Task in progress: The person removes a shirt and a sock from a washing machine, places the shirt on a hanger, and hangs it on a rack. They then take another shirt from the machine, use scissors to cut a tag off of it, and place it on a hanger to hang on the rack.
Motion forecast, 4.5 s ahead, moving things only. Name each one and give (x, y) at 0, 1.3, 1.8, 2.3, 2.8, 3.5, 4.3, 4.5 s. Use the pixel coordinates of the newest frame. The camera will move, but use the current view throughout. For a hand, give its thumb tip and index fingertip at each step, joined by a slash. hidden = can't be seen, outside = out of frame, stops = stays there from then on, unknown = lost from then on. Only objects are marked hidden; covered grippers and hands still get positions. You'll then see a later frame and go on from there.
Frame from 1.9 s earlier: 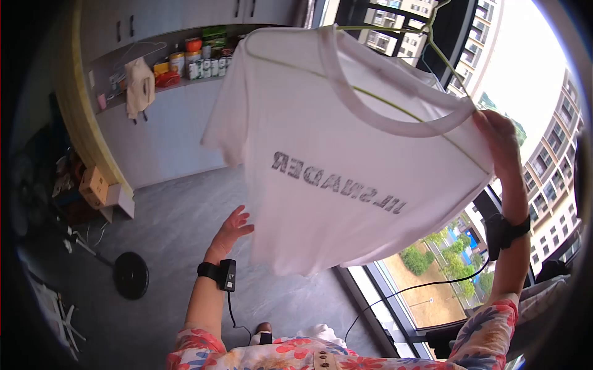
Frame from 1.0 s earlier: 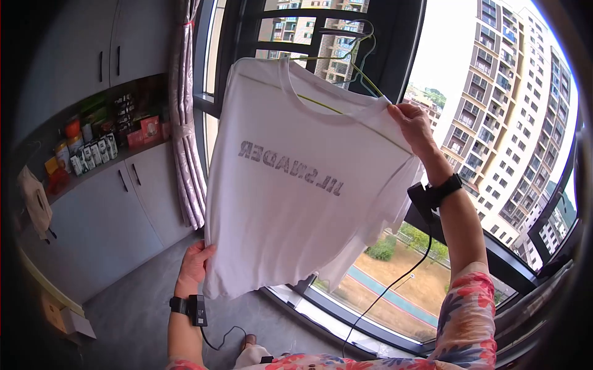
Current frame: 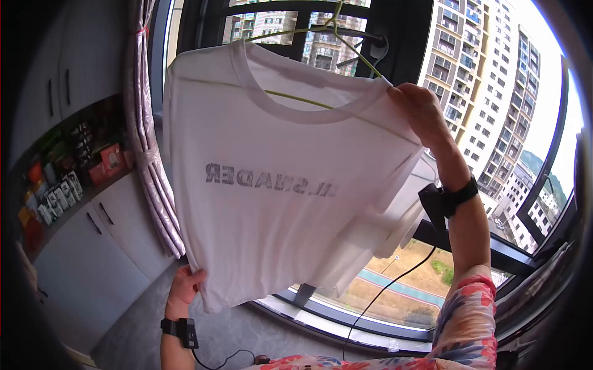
white T-shirt with black lettering: (278, 180) (326, 194) (329, 208) (322, 217) (324, 217) (335, 219) stops
green wire hanger: (315, 60) (352, 114) (403, 161) hidden hidden hidden hidden hidden
left hand: (202, 271)/(205, 264) (248, 270)/(249, 266) (242, 270)/(242, 268) (242, 263)/(243, 262) (241, 256)/(242, 258) (244, 294)/(243, 291) (358, 318)/(356, 314) (369, 315)/(367, 312)
right hand: (391, 92)/(392, 98) (410, 139)/(411, 145) (417, 212)/(414, 207) (357, 270)/(355, 270) (364, 274)/(360, 273) (365, 325)/(363, 323) outside outside

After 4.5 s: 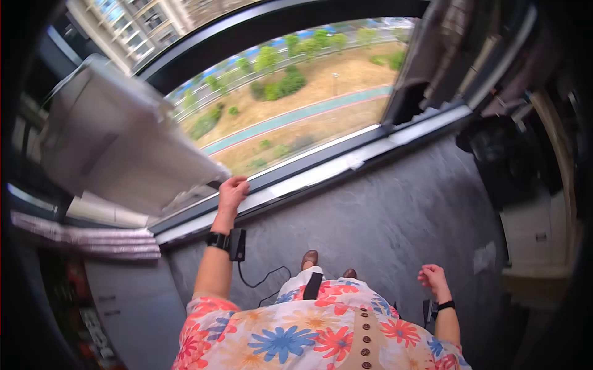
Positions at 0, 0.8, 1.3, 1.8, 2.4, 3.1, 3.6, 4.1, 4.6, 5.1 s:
white T-shirt with red print: hidden hidden (509, 161) (509, 161) (509, 161) (509, 161) (511, 156) (520, 157) (545, 160) (556, 122)
left hand: (246, 183)/(247, 180) (441, 197)/(438, 197) (473, 162)/(470, 163) (490, 174)/(488, 176) (486, 209)/(487, 209) (484, 191)/(484, 190) (483, 194)/(484, 193) (481, 209)/(479, 209) (531, 174)/(528, 164) (538, 111)/(532, 109)
right hand: (424, 269)/(422, 268) (480, 275)/(477, 274) (511, 214)/(508, 215) (518, 177)/(516, 177) (510, 163)/(509, 162) (514, 144)/(515, 144) (510, 164)/(512, 167) (530, 172)/(532, 173) (568, 142)/(569, 147) unknown

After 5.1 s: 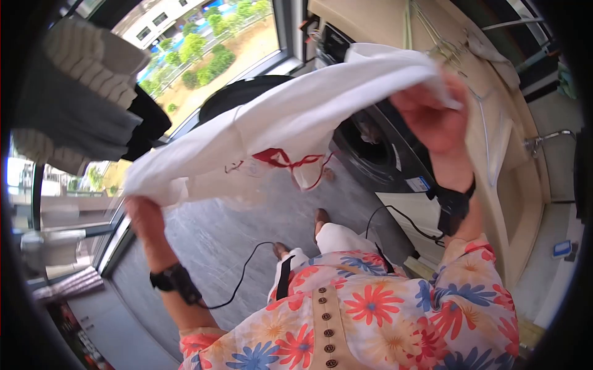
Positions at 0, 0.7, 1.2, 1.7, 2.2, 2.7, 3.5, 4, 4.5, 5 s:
white T-shirt with red print: (273, 134) (182, 248) (261, 291) (294, 303) (280, 294) (269, 295) (199, 294) (116, 305) (115, 311) (71, 287)
brown sheer sock: hidden hidden (309, 180) (310, 180) (294, 175) (244, 104) (181, 53) stops
left hand: (133, 178)/(143, 166) (207, 255)/(204, 237) unknown
right hand: (447, 73)/(446, 95) (134, 252)/(144, 258) unknown

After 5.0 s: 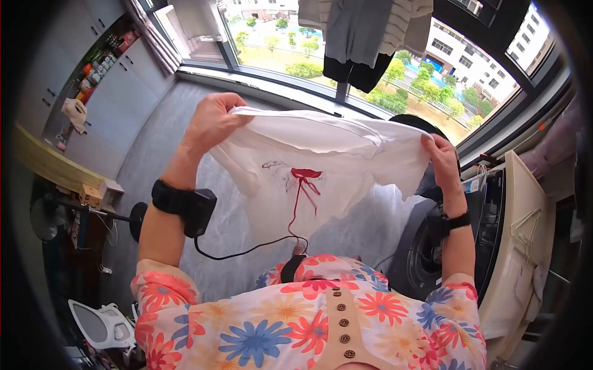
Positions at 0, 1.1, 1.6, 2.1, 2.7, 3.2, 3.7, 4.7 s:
white T-shirt with red print: (310, 166) (296, 143) (288, 147) (332, 181) (258, 221) (255, 188) (253, 148) (289, 141)
left hand: (250, 113)/(247, 114) (316, 69)/(321, 67) (271, 82)/(277, 73) (240, 169)/(250, 160) (215, 199)/(221, 192) (268, 167)/(258, 162) (232, 130)/(235, 125) (268, 156)/(282, 134)
right hand: (425, 138)/(417, 142) (328, 126)/(335, 120) (340, 128)/(340, 126) (367, 191)/(364, 185) (301, 268)/(297, 265) (266, 188)/(265, 176) (277, 121)/(277, 125) (312, 85)/(311, 86)

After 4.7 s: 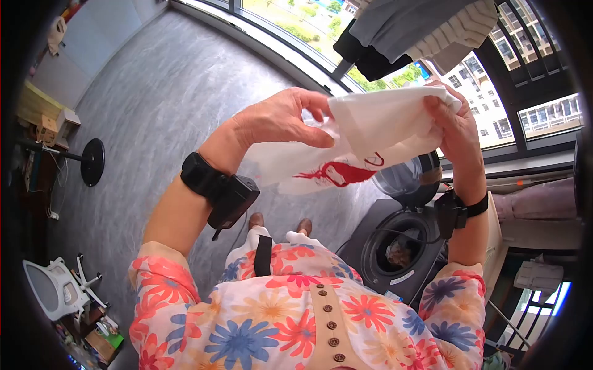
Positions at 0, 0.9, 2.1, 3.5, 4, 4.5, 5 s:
white T-shirt with red print: (361, 139) (384, 120) (337, 109) (313, 152) (318, 144) (317, 149) (272, 167)
left hand: (325, 147)/(337, 118) (331, 155)/(335, 148) (171, 54)/(179, 52) (300, 137)/(294, 138) (244, 126)/(267, 125) (283, 117)/(299, 124) (211, 95)/(243, 104)
right hand: (428, 97)/(419, 94) (447, 80)/(430, 74) (480, 108)/(470, 106) (346, 103)/(336, 110) (411, 106)/(403, 103) (381, 124)/(374, 124) (314, 161)/(311, 155)

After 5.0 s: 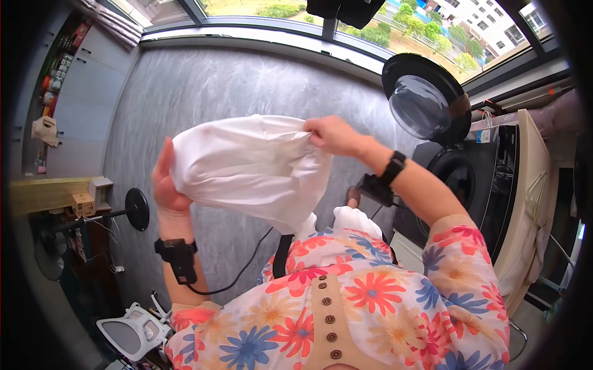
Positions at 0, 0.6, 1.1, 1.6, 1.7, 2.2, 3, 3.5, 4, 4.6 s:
white T-shirt with red print: (259, 166) (316, 126) (338, 143) (289, 134) (276, 143) (279, 141) (307, 147) (307, 150) (291, 94) (302, 115)
left hand: (165, 137)/(198, 126) (304, 127)/(305, 114) (305, 164)/(304, 162) (250, 118)/(278, 114) (232, 115)/(261, 112) (207, 100)/(225, 103) (274, 127)/(289, 119) (272, 148)/(281, 113) (177, 135)/(188, 105) (177, 123)/(196, 107)
right hand: (312, 140)/(307, 133) (314, 102)/(299, 109) (405, 72)/(391, 70) (309, 141)/(305, 127) (318, 146)/(315, 139) (327, 124)/(316, 127) (322, 116)/(299, 133) (317, 175)/(300, 157) (420, 54)/(387, 46) (424, 72)/(413, 70)

